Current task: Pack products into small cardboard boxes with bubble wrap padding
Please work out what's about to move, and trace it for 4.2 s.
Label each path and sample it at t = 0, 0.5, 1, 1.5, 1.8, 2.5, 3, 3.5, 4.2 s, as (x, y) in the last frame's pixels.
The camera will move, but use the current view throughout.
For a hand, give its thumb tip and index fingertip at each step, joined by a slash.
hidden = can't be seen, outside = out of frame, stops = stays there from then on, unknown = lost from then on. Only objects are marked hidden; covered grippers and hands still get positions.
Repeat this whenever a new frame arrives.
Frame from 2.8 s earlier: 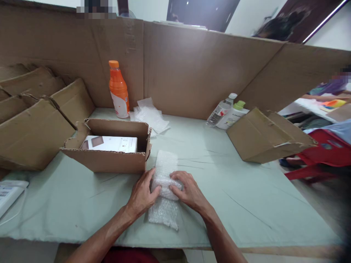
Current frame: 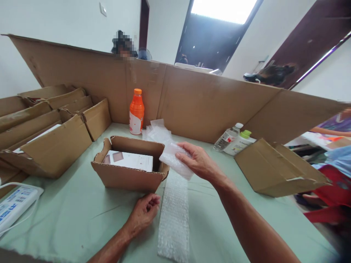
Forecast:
folded bubble wrap piece: (177, 159) (176, 153) (171, 156) (165, 165) (164, 164) (160, 165) (157, 166) (162, 178) (236, 190)
small open cardboard box with white product: (132, 167) (132, 167) (132, 167) (132, 167) (132, 167) (132, 167) (134, 165) (135, 174) (214, 180)
left hand: (159, 207)/(161, 202) (158, 207)/(162, 203) (157, 208)/(161, 203) (156, 208)/(161, 204) (156, 209)/(162, 205) (156, 210)/(162, 207) (106, 179)/(99, 168) (113, 186)/(108, 176) (186, 179)/(184, 168)
right hand: (178, 153)/(172, 150) (177, 146)/(176, 148) (169, 149)/(169, 153) (156, 159)/(156, 158) (160, 154)/(159, 153) (158, 159)/(157, 163) (162, 189)/(163, 175) (162, 194)/(160, 192) (227, 207)/(226, 204)

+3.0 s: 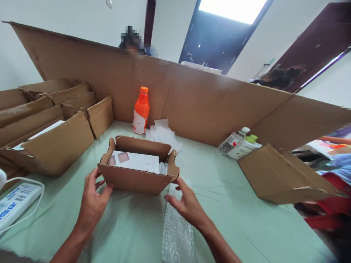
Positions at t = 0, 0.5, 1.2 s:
folded bubble wrap piece: (163, 169) (167, 182) (244, 198)
small open cardboard box with white product: (139, 168) (141, 178) (222, 187)
left hand: (110, 181)/(102, 168) (118, 189)/(112, 178) (193, 184)/(190, 172)
right hand: (168, 194)/(168, 178) (167, 199)/(165, 197) (235, 216)/(233, 212)

